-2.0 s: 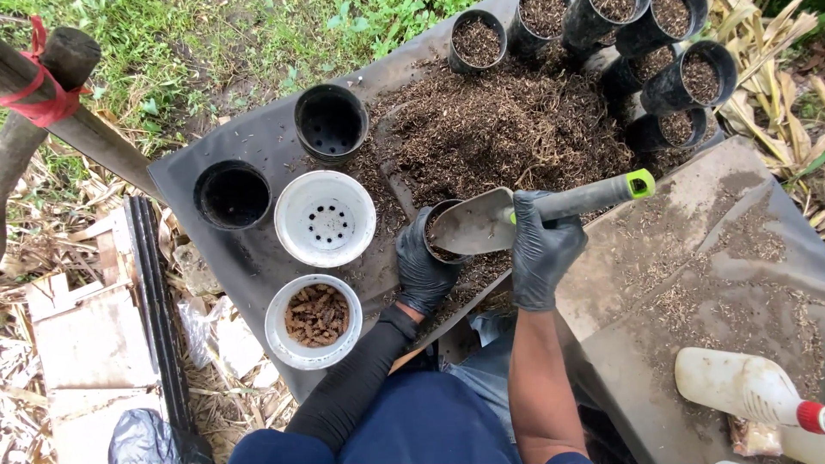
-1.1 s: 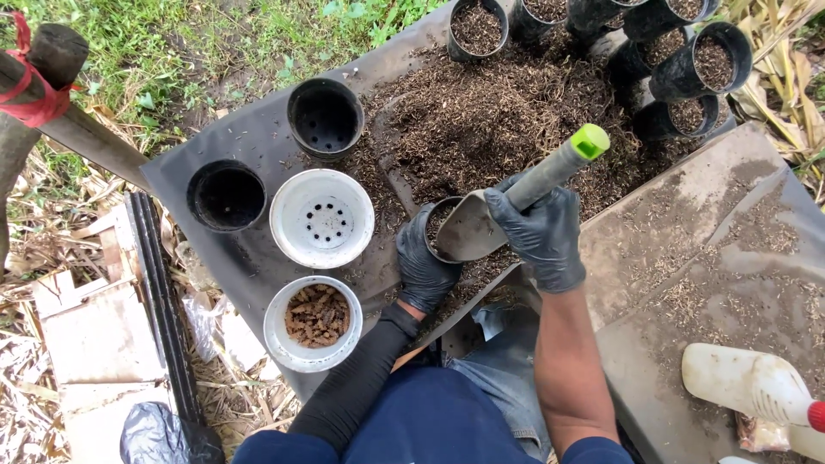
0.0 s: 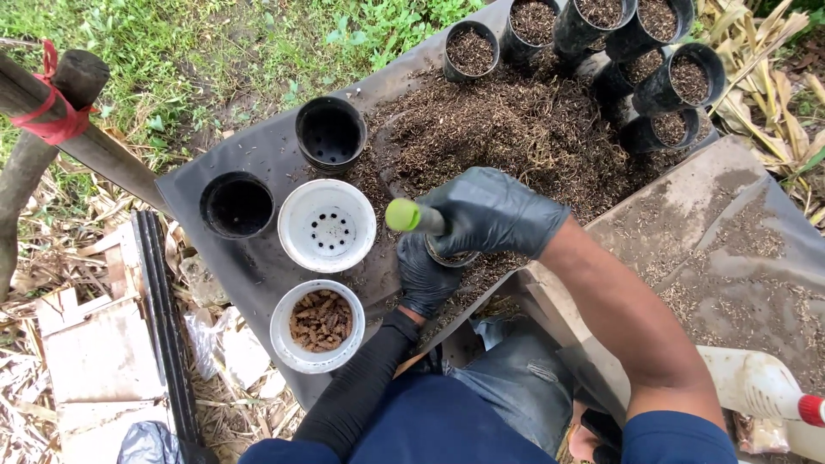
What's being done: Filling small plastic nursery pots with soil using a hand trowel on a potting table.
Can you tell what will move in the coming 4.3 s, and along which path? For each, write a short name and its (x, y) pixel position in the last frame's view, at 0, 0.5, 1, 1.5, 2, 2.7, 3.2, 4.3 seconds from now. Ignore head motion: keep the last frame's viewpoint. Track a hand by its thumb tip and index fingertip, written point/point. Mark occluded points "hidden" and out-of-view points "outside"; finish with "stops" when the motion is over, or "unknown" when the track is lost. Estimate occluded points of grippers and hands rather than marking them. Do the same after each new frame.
hand trowel with gray and green handle: (429, 222) (468, 243) (445, 242) (479, 257) (492, 202) (509, 191) (524, 183) (520, 209)
left hand: (464, 241)/(450, 232) (462, 253)/(445, 233) (460, 259)/(442, 242) (467, 257)/(446, 238) stops
right hand: (419, 241)/(433, 235) (447, 274)/(441, 236) (445, 255)/(442, 240) (455, 282)/(445, 275) (464, 204)/(474, 203) (479, 181)/(490, 184) (505, 157)/(507, 175) (514, 180)/(509, 195)

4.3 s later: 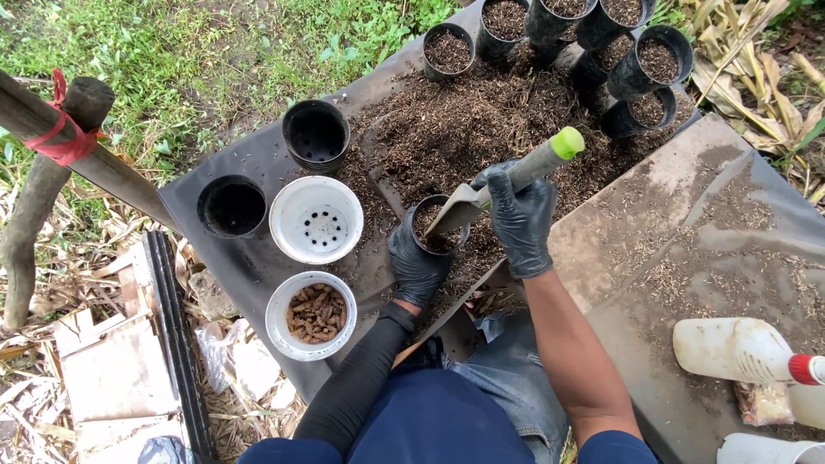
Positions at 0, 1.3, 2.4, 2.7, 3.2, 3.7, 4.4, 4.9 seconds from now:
hand trowel with gray and green handle: (495, 188) (505, 222) (511, 214) (499, 208) (496, 196) (488, 185) (488, 175) (495, 165)
right hand: (486, 160)/(485, 177) (518, 210)/(508, 218) (539, 183)/(541, 187) (518, 177)/(515, 180) (496, 170)/(494, 194) (480, 155)/(482, 176) (476, 166)/(482, 180) (509, 126)/(501, 130)

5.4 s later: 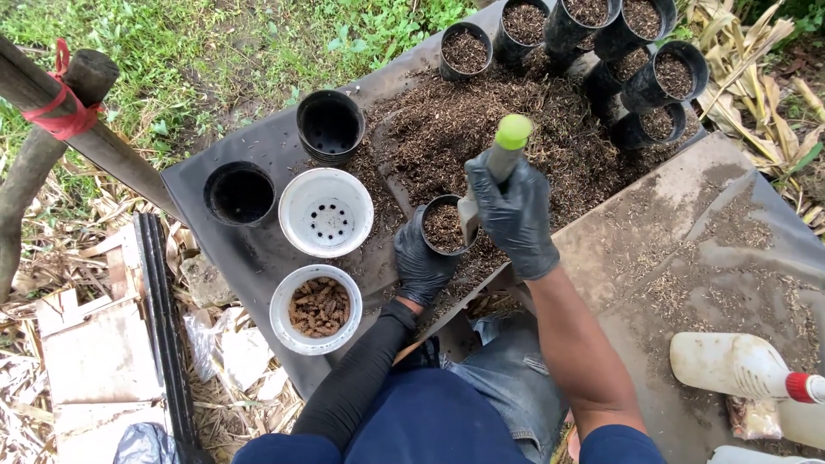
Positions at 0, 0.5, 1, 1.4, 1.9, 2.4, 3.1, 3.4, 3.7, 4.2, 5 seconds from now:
hand trowel with gray and green handle: (487, 184) (484, 188) (496, 182) (502, 188) (501, 206) (547, 224) (494, 267) (480, 269) (530, 251) (515, 235) (543, 242)
right hand: (470, 161)/(477, 166) (474, 202)/(468, 175) (483, 180)/(496, 156) (483, 180)/(509, 168) (485, 200)/(518, 189) (533, 202)/(569, 213) (482, 254)/(496, 245) (465, 263)/(484, 263) (507, 252)/(533, 255) (497, 217)/(530, 224) (536, 223)/(570, 234)

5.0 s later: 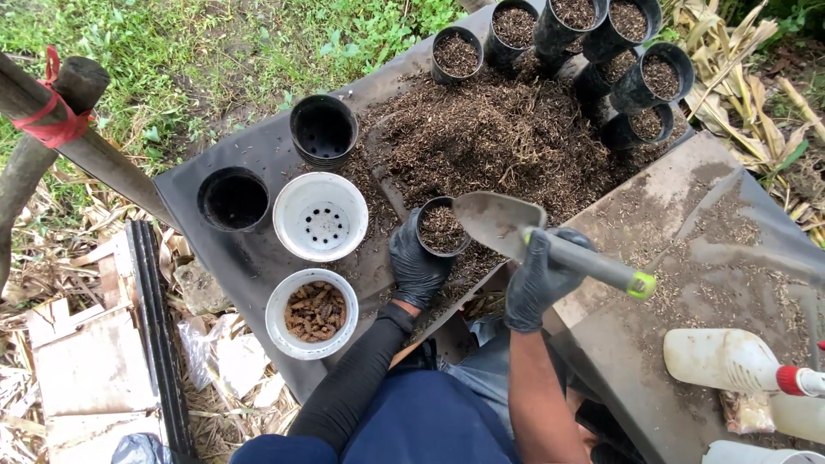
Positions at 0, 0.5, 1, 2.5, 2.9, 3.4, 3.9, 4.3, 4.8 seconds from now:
hand trowel with gray and green handle: (539, 241) (524, 255) (534, 252) (561, 236) (569, 240) stops
small black pot with soil: (443, 228) (443, 226) (440, 226) (439, 224) (442, 225) (441, 224) (445, 224) (448, 227) (468, 229)
left hand: (457, 241)/(426, 212) (456, 241)/(423, 210) (460, 241)/(421, 211) (455, 243)/(419, 214) (461, 242)/(422, 213) (459, 242)/(426, 213) (469, 237)/(430, 206) (466, 230)/(436, 208) (494, 253)/(464, 211)
right hand: (532, 222)/(565, 232) (510, 239)/(542, 247) (511, 235)/(545, 247) (630, 273)/(634, 263) (625, 287)/(660, 283) (581, 264)/(587, 257) (554, 261)/(570, 244) (555, 262)/(569, 246) (589, 266)/(602, 250)

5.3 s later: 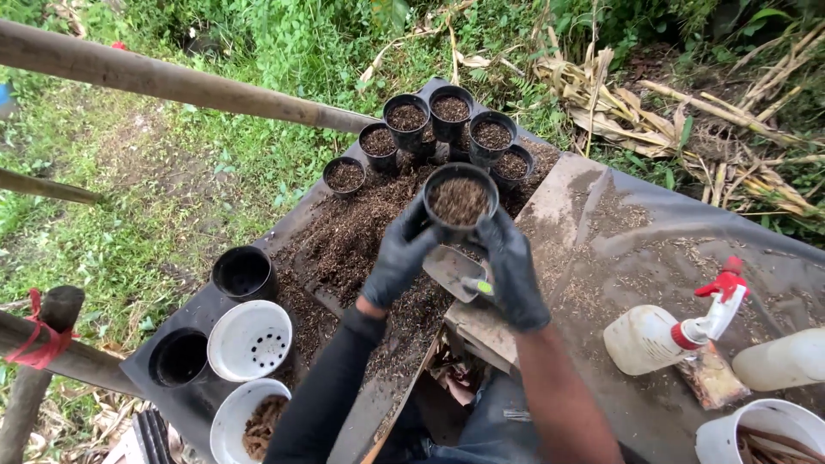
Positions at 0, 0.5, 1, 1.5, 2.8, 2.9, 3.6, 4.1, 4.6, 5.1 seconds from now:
small black pot with soil: (460, 200) (476, 147) (485, 77) (475, 82) (467, 90) (468, 90) (467, 91) (472, 95) (467, 92) (463, 95)
left hand: (456, 231)/(443, 184) (451, 164)/(447, 133) (469, 86)/(469, 67) (462, 96)/(456, 84) (473, 109)/(450, 100) (470, 106)/(446, 96) (459, 97)/(451, 96) (449, 97)/(449, 100) (456, 105)/(446, 94) (454, 102)/(446, 91)
right hand: (478, 217)/(483, 197) (504, 165)/(507, 150) (502, 86)/(511, 72) (504, 77)/(502, 63) (502, 78)/(490, 68) (507, 76)/(497, 69) (485, 77)/(483, 82) (494, 76)/(488, 80) (482, 83)/(491, 76) (481, 84)/(489, 76)

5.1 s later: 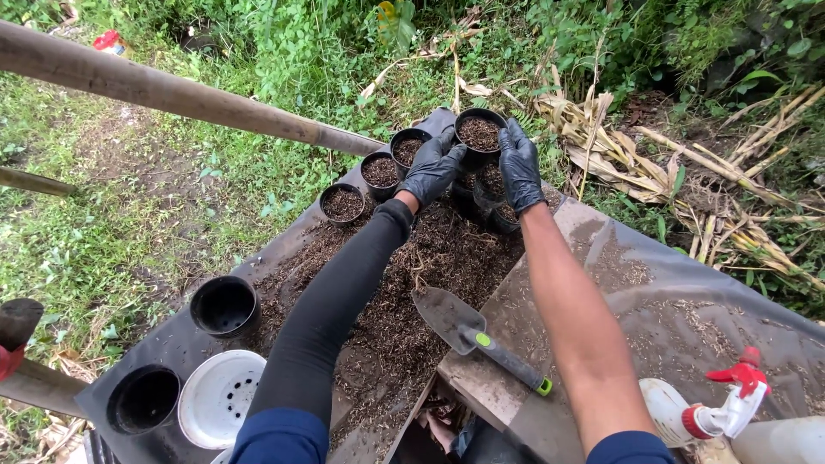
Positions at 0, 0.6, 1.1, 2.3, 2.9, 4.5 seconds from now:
hand trowel with gray and green handle: (478, 338) (478, 338) (478, 338) (478, 338) (478, 338) (377, 347)
empty small black pot: (143, 400) (143, 400) (143, 400) (143, 400) (143, 400) outside
left hand: (470, 141)/(461, 127) (409, 122)/(398, 113) (364, 287)/(346, 259) (208, 405)/(184, 348) (334, 438)/(314, 377) outside
right hand: (500, 125)/(507, 116) (582, 135)/(591, 126) (362, 304)/(357, 281) (585, 359)/(556, 279) (397, 353)/(392, 328) (369, 346)/(373, 344)

